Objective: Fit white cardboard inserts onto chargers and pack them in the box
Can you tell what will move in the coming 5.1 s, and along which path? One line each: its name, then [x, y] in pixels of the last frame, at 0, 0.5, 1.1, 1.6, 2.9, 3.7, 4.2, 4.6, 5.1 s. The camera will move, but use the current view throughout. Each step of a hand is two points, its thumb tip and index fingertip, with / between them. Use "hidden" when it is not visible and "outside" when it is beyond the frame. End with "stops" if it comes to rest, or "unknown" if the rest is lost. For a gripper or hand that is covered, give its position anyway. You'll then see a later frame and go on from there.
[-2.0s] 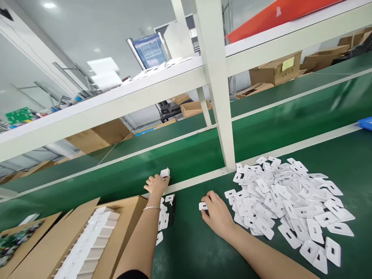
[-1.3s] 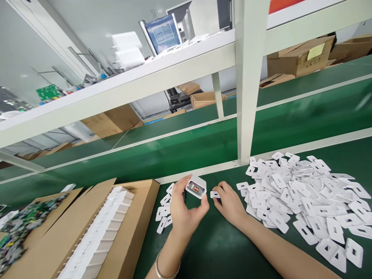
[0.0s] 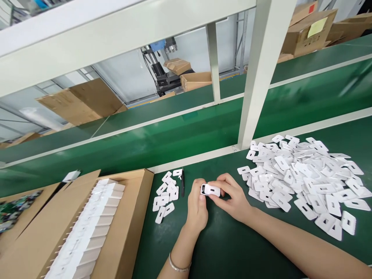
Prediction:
white charger: [205, 189] [209, 191] [211, 190] [210, 190] [211, 182] [114, 184] [118, 178] [116, 177] [112, 179]
left hand: [201, 192]/[209, 188] [204, 194]/[210, 186] [208, 190]/[216, 185] [200, 189]/[216, 182] [197, 182]/[205, 175] [126, 181]/[111, 175] [126, 175]/[96, 174] [126, 175]/[94, 182] [122, 179]/[96, 182]
right hand: [212, 193]/[207, 186] [213, 187]/[207, 184] [212, 187]/[210, 186] [213, 185]/[212, 185] [214, 185]/[212, 176] [211, 180]/[209, 172] [211, 179]/[210, 172] [211, 180]/[210, 175] [210, 180]/[209, 177]

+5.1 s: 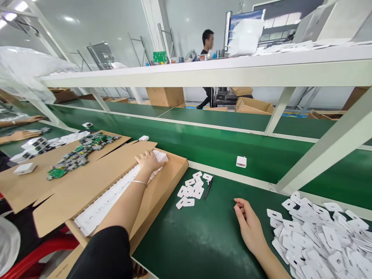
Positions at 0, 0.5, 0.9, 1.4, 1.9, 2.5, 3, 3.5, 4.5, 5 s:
white charger: [144, 139] [144, 139] [144, 139] [144, 139] [144, 139] [144, 139] [144, 139] [144, 139] [252, 166] [263, 170]
white slotted insert: [274, 215] [274, 215] [274, 215] [274, 215] [274, 215] [274, 215] [278, 218] [253, 207] [242, 207] [241, 206]
left hand: [166, 160]/[151, 153] [164, 166]/[152, 152] [157, 169]/[143, 157] [155, 174]/[141, 161] [148, 175]/[138, 163] [135, 185]/[125, 176] [129, 191]/[124, 178] unknown
right hand: [237, 205]/[234, 201] [237, 206]/[233, 203] [237, 206]/[233, 204] [237, 206]/[233, 204] [236, 207]/[232, 205] [234, 209]/[231, 207] [245, 209]/[250, 197] [238, 210]/[241, 199] [241, 209]/[238, 200] [242, 206]/[238, 204]

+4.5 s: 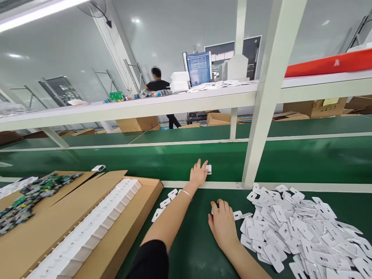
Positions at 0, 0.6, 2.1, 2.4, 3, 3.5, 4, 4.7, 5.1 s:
white charger: [208, 169] [214, 171] [175, 195] [180, 204] [186, 200] [185, 200] [185, 203] stops
white slotted insert: [213, 209] [212, 209] [209, 211] [199, 218] [203, 217] [202, 218] [204, 220] stops
left hand: [207, 170]/[207, 163] [210, 167]/[212, 167] [188, 200]/[201, 210] [192, 204]/[205, 216] [201, 216]/[203, 206] [198, 215]/[208, 205] [201, 217]/[209, 210] [199, 215]/[210, 210] [199, 214]/[206, 211]
right hand: [215, 212]/[211, 204] [216, 209]/[212, 209] [208, 212]/[208, 208] [202, 222]/[196, 212] [208, 211]/[202, 209] [205, 215]/[203, 207] [208, 212]/[203, 208] [209, 213]/[206, 209] [202, 219]/[203, 211]

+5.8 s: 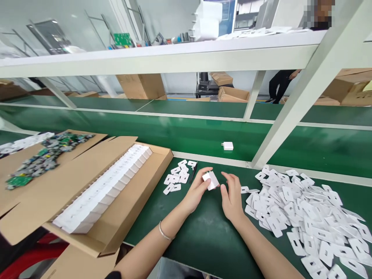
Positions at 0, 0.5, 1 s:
white charger: [211, 181] [142, 194] [90, 225]
left hand: [210, 177]/[211, 169] [145, 194]/[145, 188] [93, 226]/[96, 223]
right hand: [222, 184]/[221, 173] [212, 187]/[215, 179] [216, 187]/[218, 181]

